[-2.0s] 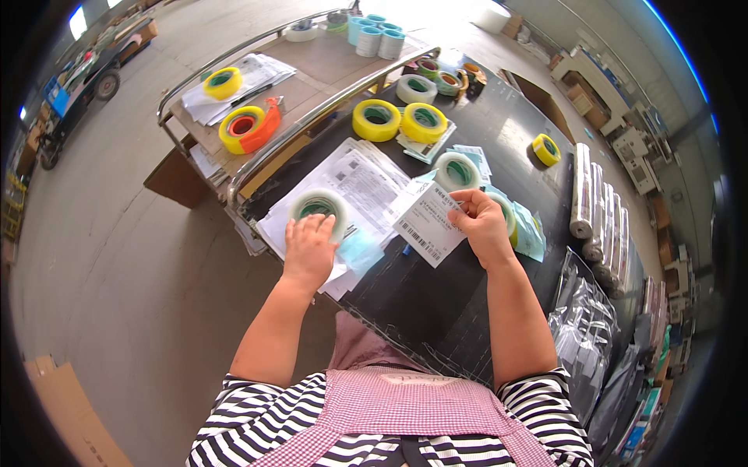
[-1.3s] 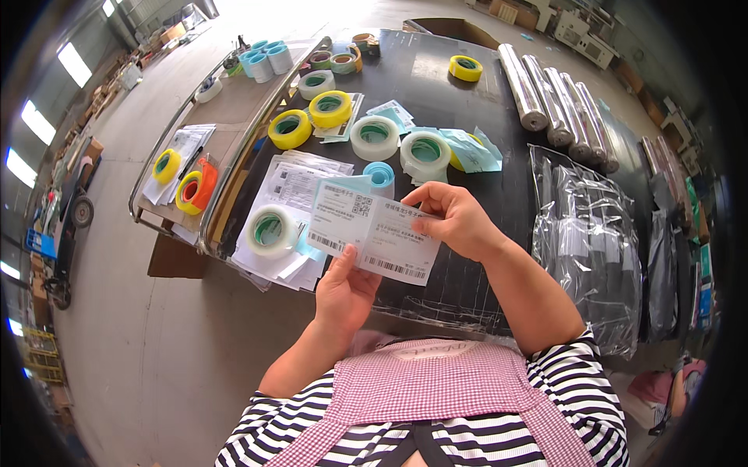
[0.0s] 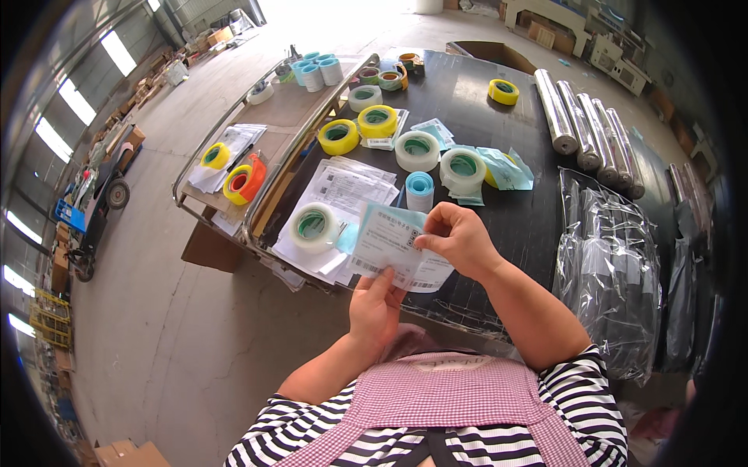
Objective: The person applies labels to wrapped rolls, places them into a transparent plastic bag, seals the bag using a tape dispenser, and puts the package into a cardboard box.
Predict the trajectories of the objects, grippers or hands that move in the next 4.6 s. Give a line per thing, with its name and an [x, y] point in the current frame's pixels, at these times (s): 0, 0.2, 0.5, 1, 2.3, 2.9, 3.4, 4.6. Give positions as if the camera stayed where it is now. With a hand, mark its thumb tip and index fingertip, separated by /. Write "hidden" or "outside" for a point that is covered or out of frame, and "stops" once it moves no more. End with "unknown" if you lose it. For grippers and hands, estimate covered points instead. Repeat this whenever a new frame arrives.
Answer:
white shipping label with QR code: [389, 248] [391, 250] [414, 252] [446, 217] [426, 263] [404, 269] [399, 256] [404, 149]
light blue label backing strip: [403, 243] [410, 257] [452, 305] [458, 282] [403, 316] [383, 317] [367, 313] [360, 218]
left hand: [387, 270]/[389, 254] [358, 279]/[391, 247] [404, 245]/[403, 215] [434, 227]/[429, 218] [421, 251]/[417, 246] [359, 237]/[401, 257] [347, 240]/[389, 254] [344, 201]/[332, 178]
right hand: [416, 245]/[425, 233] [422, 238]/[416, 225] [437, 247]/[420, 244] [476, 219]/[471, 217] [443, 235]/[437, 239] [422, 247]/[426, 247] [418, 234]/[420, 237] [380, 215]/[397, 156]

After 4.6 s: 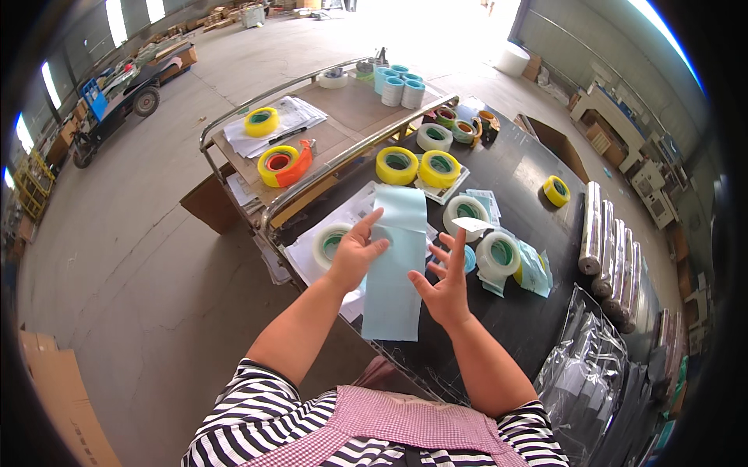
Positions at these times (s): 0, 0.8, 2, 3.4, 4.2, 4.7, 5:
clear tape roll: [333, 245] [333, 246] [347, 260] stops
white shipping label with QR code: [472, 224] [428, 192] [553, 385] [578, 400] [570, 400] [568, 398] [563, 395]
light blue label backing strip: [395, 266] [377, 266] [383, 269] stops
clear plastic bag of wrapped rolls: [581, 379] [581, 379] [581, 379] [581, 379] [581, 379] [566, 394] [561, 390]
left hand: [387, 243]/[383, 211] [341, 276]/[338, 257] [535, 396]/[542, 381] [575, 406]/[583, 386] [556, 387]/[556, 359] [551, 364]/[535, 364] [541, 353]/[535, 353]
right hand: [418, 274]/[463, 227] [394, 250]/[421, 209] [567, 402]/[570, 403] [586, 406]/[595, 402] [594, 422]/[609, 409] [598, 403]/[588, 407] [593, 408]/[591, 409]

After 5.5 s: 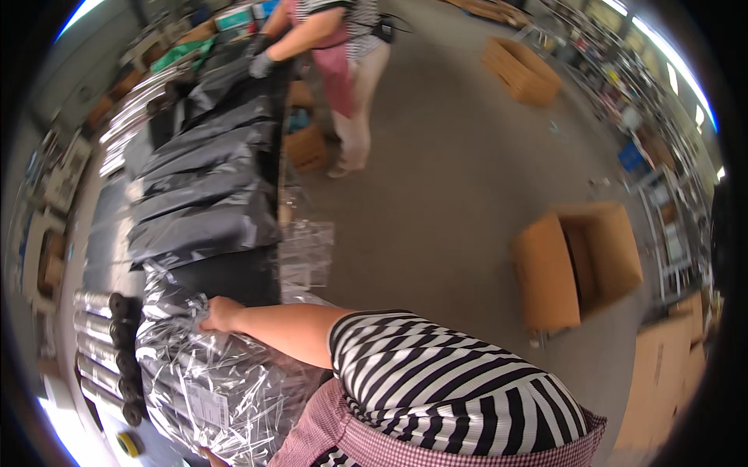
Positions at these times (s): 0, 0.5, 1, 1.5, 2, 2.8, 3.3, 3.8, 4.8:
white shipping label with QR code: [208, 405] [208, 409] [216, 410] [292, 398] [559, 333] [592, 261] [587, 277] [575, 286] hidden
clear plastic bag of wrapped rolls: [222, 379] [232, 400] [239, 403] [318, 383] [565, 306] [588, 252] [577, 262] [570, 276] [595, 273]
left hand: [189, 417]/[191, 413] [183, 410]/[184, 406] [178, 414]/[177, 409] [203, 412]/[196, 399] [500, 327]/[484, 312] [563, 238]/[559, 238] [571, 279]/[567, 277] [558, 281]/[549, 287] [577, 339]/[569, 329]
right hand: [201, 328]/[211, 316] [228, 340]/[233, 316] [240, 351]/[247, 325] [370, 329]/[371, 305] [615, 301]/[608, 294] [628, 249]/[626, 248] [602, 250]/[600, 251] [590, 267]/[594, 266] [582, 336]/[575, 331]

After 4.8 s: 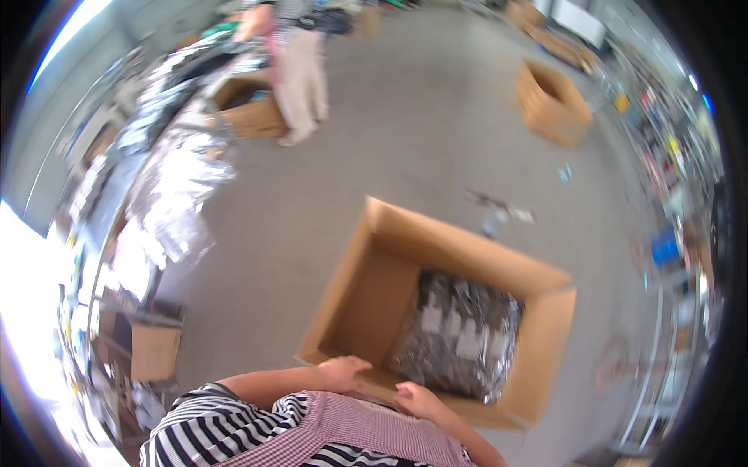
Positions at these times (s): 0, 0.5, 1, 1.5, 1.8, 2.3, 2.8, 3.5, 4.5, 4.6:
roll of blue-backed labels: hidden [75, 307] [75, 307] [75, 307] [75, 307] [85, 316] [97, 228] [126, 175] [116, 206] [115, 208]
gray plastic-wrapped roll: [151, 137] [151, 137] [151, 137] [151, 137] [151, 137] [151, 137] [151, 137] [151, 137] [117, 213] [117, 215]
gray plastic-wrapped roll: [165, 117] [165, 117] [165, 117] [165, 117] [165, 117] [165, 117] [165, 117] [165, 117] [129, 195] [128, 196]
gray plastic-wrapped roll: [178, 99] [178, 99] [178, 99] [178, 99] [178, 99] [178, 99] [178, 99] [178, 99] [146, 180] [144, 182]
gray plastic-wrapped roll: [191, 83] [191, 83] [191, 83] [191, 83] [191, 83] [191, 83] [191, 83] [191, 83] [156, 163] [154, 165]
gray plastic-wrapped roll: hidden [203, 66] [203, 66] [203, 66] [203, 66] [203, 66] [203, 66] [203, 66] [173, 149] [171, 150]
left hand: [360, 387]/[367, 370] [268, 353]/[272, 332] [196, 351]/[201, 341] [144, 303]/[144, 300] [96, 313]/[94, 312] [84, 326]/[84, 323] [92, 231]/[96, 230] [126, 180]/[127, 180] [117, 210]/[120, 212] [116, 212]/[119, 213]
right hand: [396, 401]/[399, 391] [325, 342]/[335, 323] [228, 308]/[231, 296] [202, 229]/[206, 225] [177, 222]/[180, 219] [160, 214]/[164, 210] [98, 209]/[91, 208] [148, 140]/[144, 134] [151, 153]/[154, 139] [150, 154]/[153, 141]

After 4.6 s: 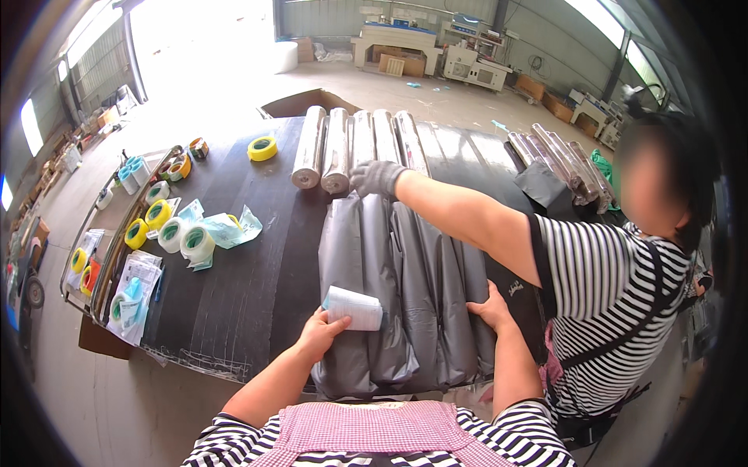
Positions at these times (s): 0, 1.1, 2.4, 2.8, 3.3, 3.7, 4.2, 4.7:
roll of blue-backed labels: [353, 309] [240, 318] [280, 293] [258, 294] [275, 290] [300, 288] [262, 288] [264, 300]
gray plastic-wrapped roll: [342, 286] [249, 297] [267, 285] [259, 290] [276, 294] [276, 294] [265, 298] [265, 301]
gray plastic-wrapped roll: [383, 286] [277, 299] [277, 299] [277, 299] [310, 288] [316, 285] stops
gray plastic-wrapped roll: [418, 292] [319, 310] [339, 288] [344, 292] [337, 293] stops
gray plastic-wrapped roll: [450, 292] [355, 310] [382, 273] stops
gray plastic-wrapped roll: [477, 292] [399, 295] [410, 305] stops
left hand: [348, 317]/[349, 312] [230, 321]/[239, 318] [271, 295]/[269, 292] [250, 295]/[256, 294] [264, 290]/[266, 279] [294, 295]/[288, 293] [256, 291]/[267, 289] [252, 302]/[263, 302]
right hand: [469, 308]/[488, 282] [370, 339]/[381, 306] [329, 298]/[336, 257] [339, 309]/[343, 272] [315, 354]/[328, 322] [313, 351]/[321, 313] [273, 343]/[298, 308] [268, 348]/[288, 319]

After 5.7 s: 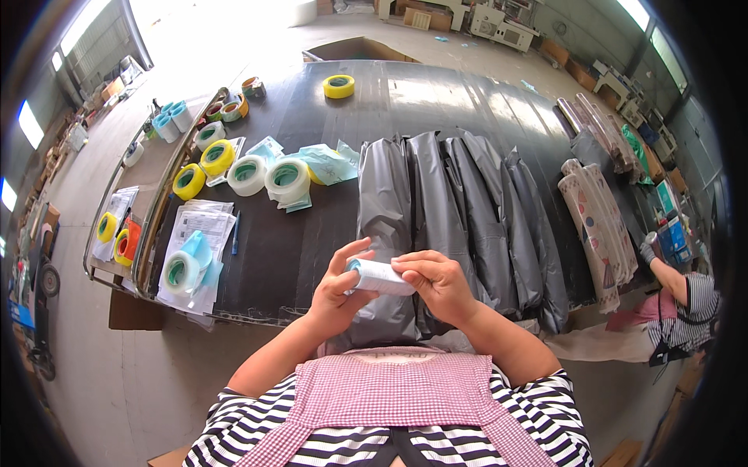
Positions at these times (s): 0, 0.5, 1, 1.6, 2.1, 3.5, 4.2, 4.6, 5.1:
roll of blue-backed labels: [381, 277] [391, 280] [429, 308] [422, 308] [422, 310] [426, 281] [473, 295] [475, 303] [452, 263]
white printed label: hidden [384, 266] [437, 140] [386, 227] stops
white printed label: hidden hidden hidden hidden hidden [467, 208] [440, 210] [435, 215] [444, 210]
left hand: [375, 292]/[375, 282] [383, 295]/[390, 278] [410, 316]/[408, 305] [404, 321]/[401, 310] [408, 322]/[402, 314] [417, 296]/[417, 286] [460, 309]/[466, 300] [460, 315]/[462, 303] [440, 254]/[443, 257]
right hand: [402, 278]/[397, 263] [409, 268]/[404, 268] [450, 157]/[444, 152] [396, 250]/[390, 234] [371, 253]/[366, 239] [482, 188]/[477, 195] [448, 230]/[442, 217] [427, 228]/[423, 204] [488, 264]/[480, 254]

